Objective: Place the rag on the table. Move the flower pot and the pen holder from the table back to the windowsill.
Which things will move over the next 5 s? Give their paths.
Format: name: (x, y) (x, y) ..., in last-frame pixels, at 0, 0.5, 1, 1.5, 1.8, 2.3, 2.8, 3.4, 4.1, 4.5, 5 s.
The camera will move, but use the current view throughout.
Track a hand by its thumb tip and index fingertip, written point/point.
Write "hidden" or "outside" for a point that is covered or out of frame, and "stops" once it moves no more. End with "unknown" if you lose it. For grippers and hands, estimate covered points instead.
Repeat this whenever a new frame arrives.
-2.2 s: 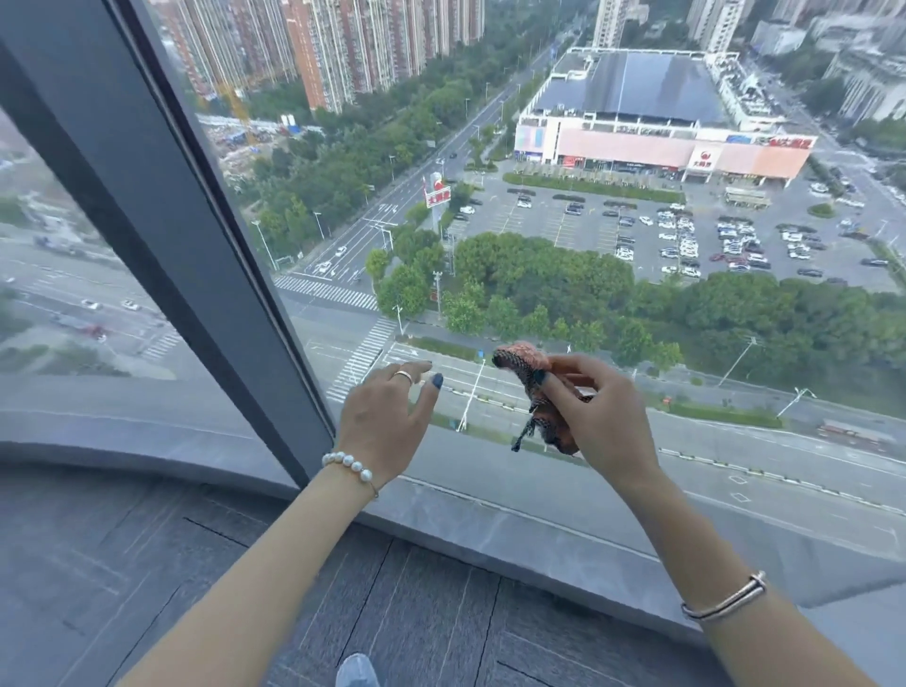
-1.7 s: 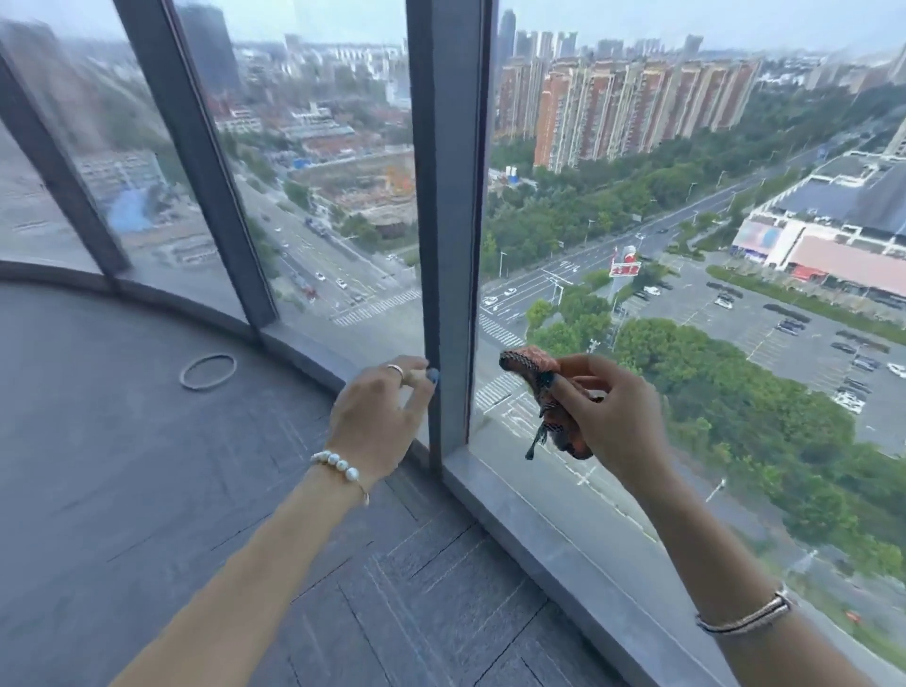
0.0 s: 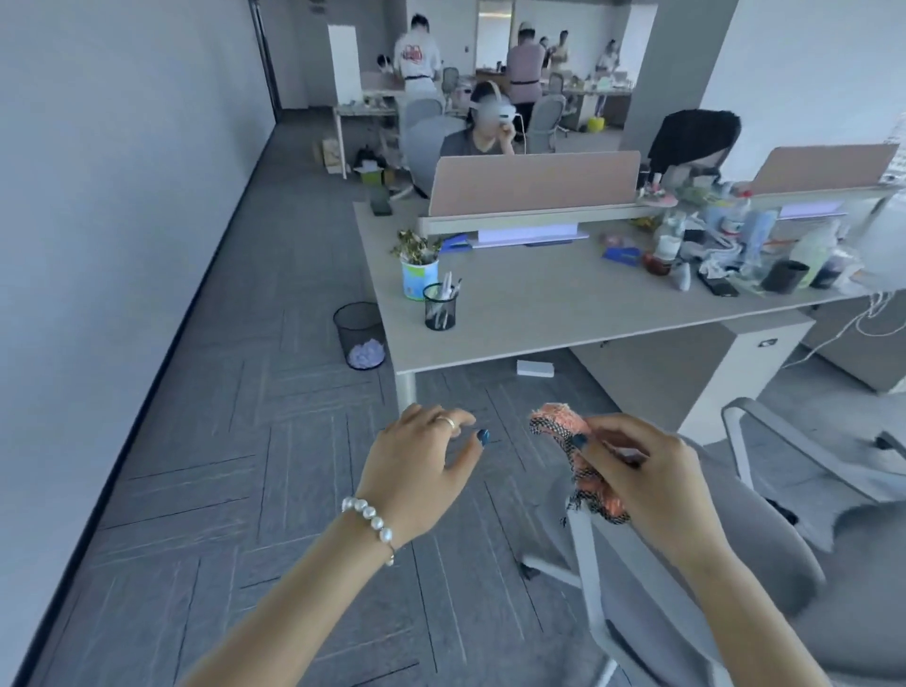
orange patterned rag: (582, 460) (482, 336) (506, 298) (517, 305) (506, 315) stops
blue and white flower pot with wilted plant: (419, 272) (419, 272) (419, 272) (419, 272) (419, 272) (419, 272) (419, 272) (419, 272) (414, 279) (420, 278) (459, 280)
black mesh pen holder with pens: (440, 307) (440, 307) (440, 307) (440, 307) (440, 307) (440, 307) (440, 307) (440, 307) (433, 316) (434, 313) (476, 321)
left hand: (477, 429)/(478, 409) (425, 319)/(428, 316) (452, 275)/(453, 279) (466, 267)/(465, 274) (465, 274)/(463, 280) (455, 274)/(457, 280) (420, 281)/(426, 283) (403, 306)/(402, 293) (422, 301)/(414, 285) (427, 302)/(420, 282) (461, 307)/(467, 291)
right hand: (579, 445)/(572, 442) (486, 326)/(480, 320) (511, 289)/(507, 285) (522, 301)/(519, 300) (512, 310)/(510, 311) (484, 306)/(490, 307) (451, 300)/(462, 302) (420, 330)/(455, 332) (423, 327)/(445, 324) (424, 325)/(445, 319) (465, 331)/(487, 328)

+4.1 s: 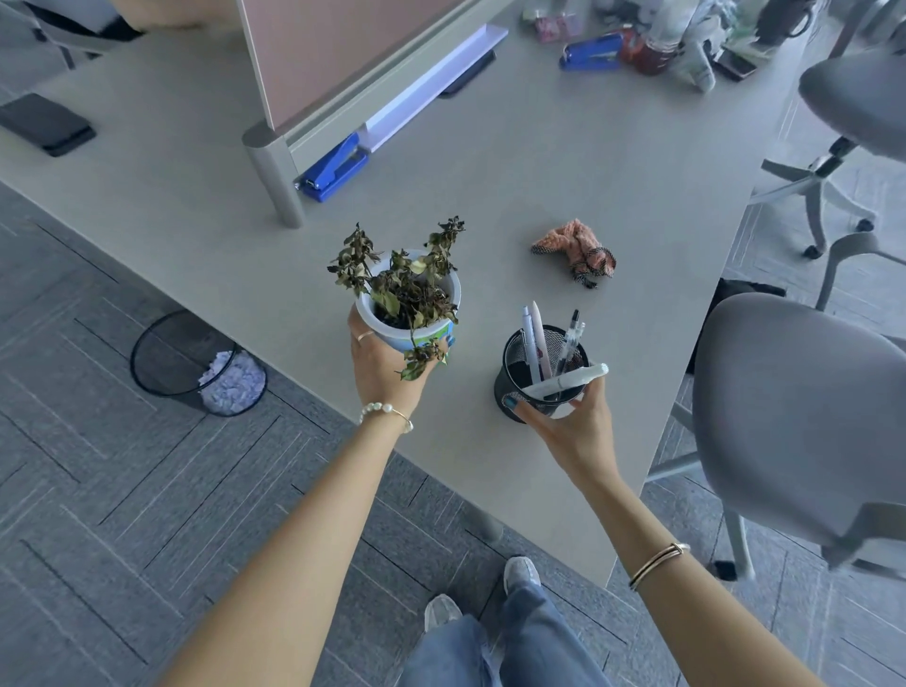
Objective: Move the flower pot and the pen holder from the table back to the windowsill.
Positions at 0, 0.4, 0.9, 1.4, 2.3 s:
blue and white flower pot with wilted plant: (409, 303) (433, 297) (734, 311) outside hidden
black mesh pen holder with pens: (539, 375) (560, 380) (866, 417) outside hidden
left hand: (451, 338)/(375, 297) (468, 336)/(395, 286) (766, 382)/(685, 299) outside unknown
right hand: (512, 403)/(559, 369) (530, 408)/(580, 371) (810, 440)/(903, 414) outside unknown

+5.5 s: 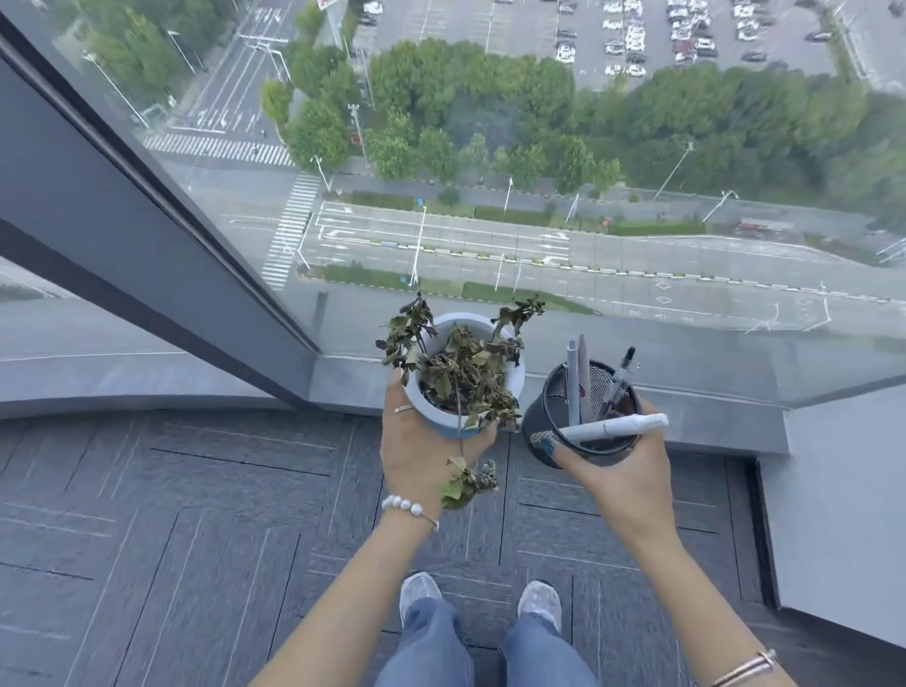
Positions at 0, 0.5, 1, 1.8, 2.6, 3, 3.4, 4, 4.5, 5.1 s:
blue and white flower pot with wilted plant: (464, 377) (453, 450) (445, 497) (454, 646) (513, 640) (522, 583) (557, 544) (579, 506) (549, 463) (531, 418)
black mesh pen holder with pens: (583, 416) (577, 493) (572, 553) outside outside (850, 626) (902, 601) outside outside (870, 479)

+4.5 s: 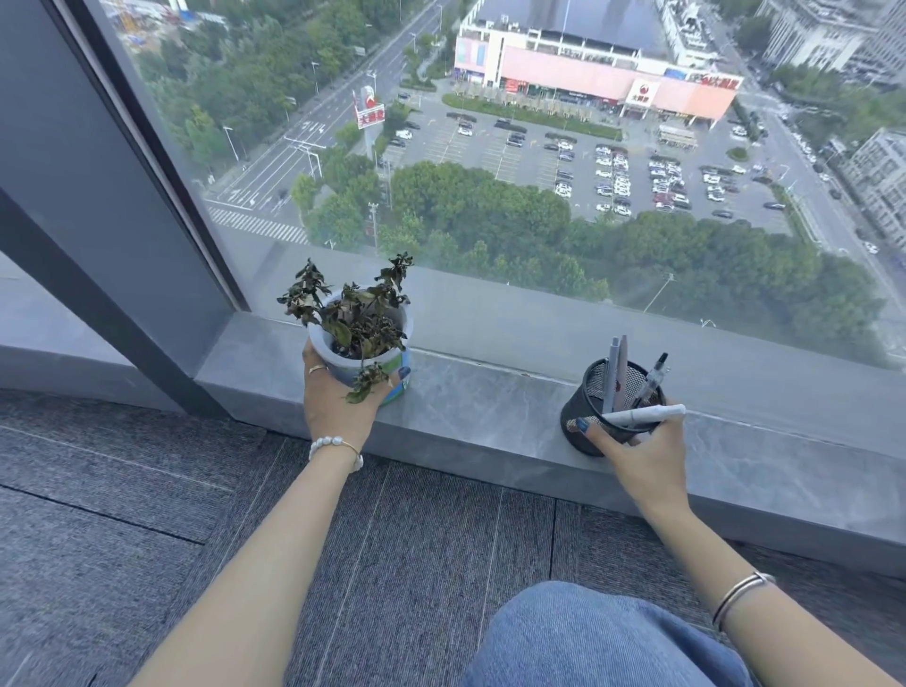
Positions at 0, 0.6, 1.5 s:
blue and white flower pot with wilted plant: (361, 336) (362, 316) (344, 348)
black mesh pen holder with pens: (612, 407) (597, 388) (552, 411)
left hand: (400, 370)/(335, 333) (398, 350)/(329, 311) (372, 380)/(318, 343)
right hand: (580, 422)/(599, 423) (566, 402)/(599, 398) (522, 423)/(556, 416)

